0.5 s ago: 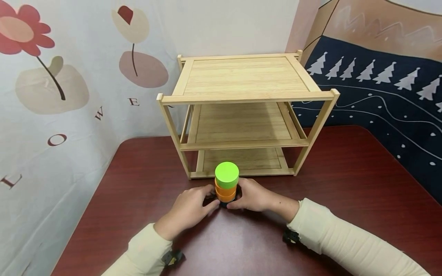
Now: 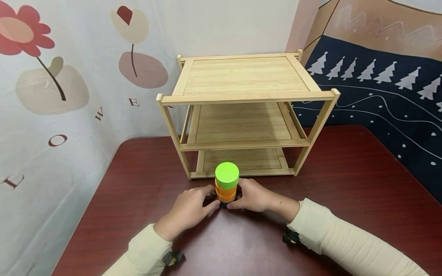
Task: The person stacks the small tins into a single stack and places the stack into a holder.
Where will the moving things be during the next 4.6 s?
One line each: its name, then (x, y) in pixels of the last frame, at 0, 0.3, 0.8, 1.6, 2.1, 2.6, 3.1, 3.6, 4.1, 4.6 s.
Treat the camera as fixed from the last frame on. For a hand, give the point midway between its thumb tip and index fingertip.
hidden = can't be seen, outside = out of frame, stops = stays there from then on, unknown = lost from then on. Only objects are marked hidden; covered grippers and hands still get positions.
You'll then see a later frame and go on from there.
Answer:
stack of small round tins (green, orange, dark blue): (227, 186) (227, 187) (230, 188) (241, 187) (246, 185) (248, 182) (248, 176) (249, 173) (249, 168) (251, 165)
left hand: (211, 198) (212, 197) (215, 199) (226, 195) (231, 193) (232, 190) (232, 186) (232, 183) (231, 179) (233, 177)
right hand: (220, 199) (220, 199) (223, 200) (232, 200) (239, 199) (240, 195) (241, 192) (241, 190) (240, 187) (242, 186)

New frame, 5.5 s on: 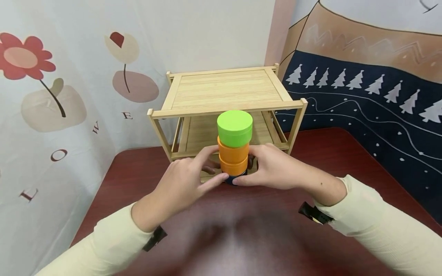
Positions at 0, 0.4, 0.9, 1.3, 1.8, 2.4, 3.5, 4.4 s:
stack of small round tins (green, orange, dark blue): (234, 150) (233, 141) (228, 132) (227, 122) (229, 108) (230, 92) (225, 68) (221, 65)
left hand: (218, 163) (218, 156) (214, 148) (212, 140) (216, 128) (217, 111) (213, 86) (209, 80)
right hand: (226, 172) (226, 165) (223, 157) (222, 150) (224, 139) (224, 123) (217, 99) (214, 93)

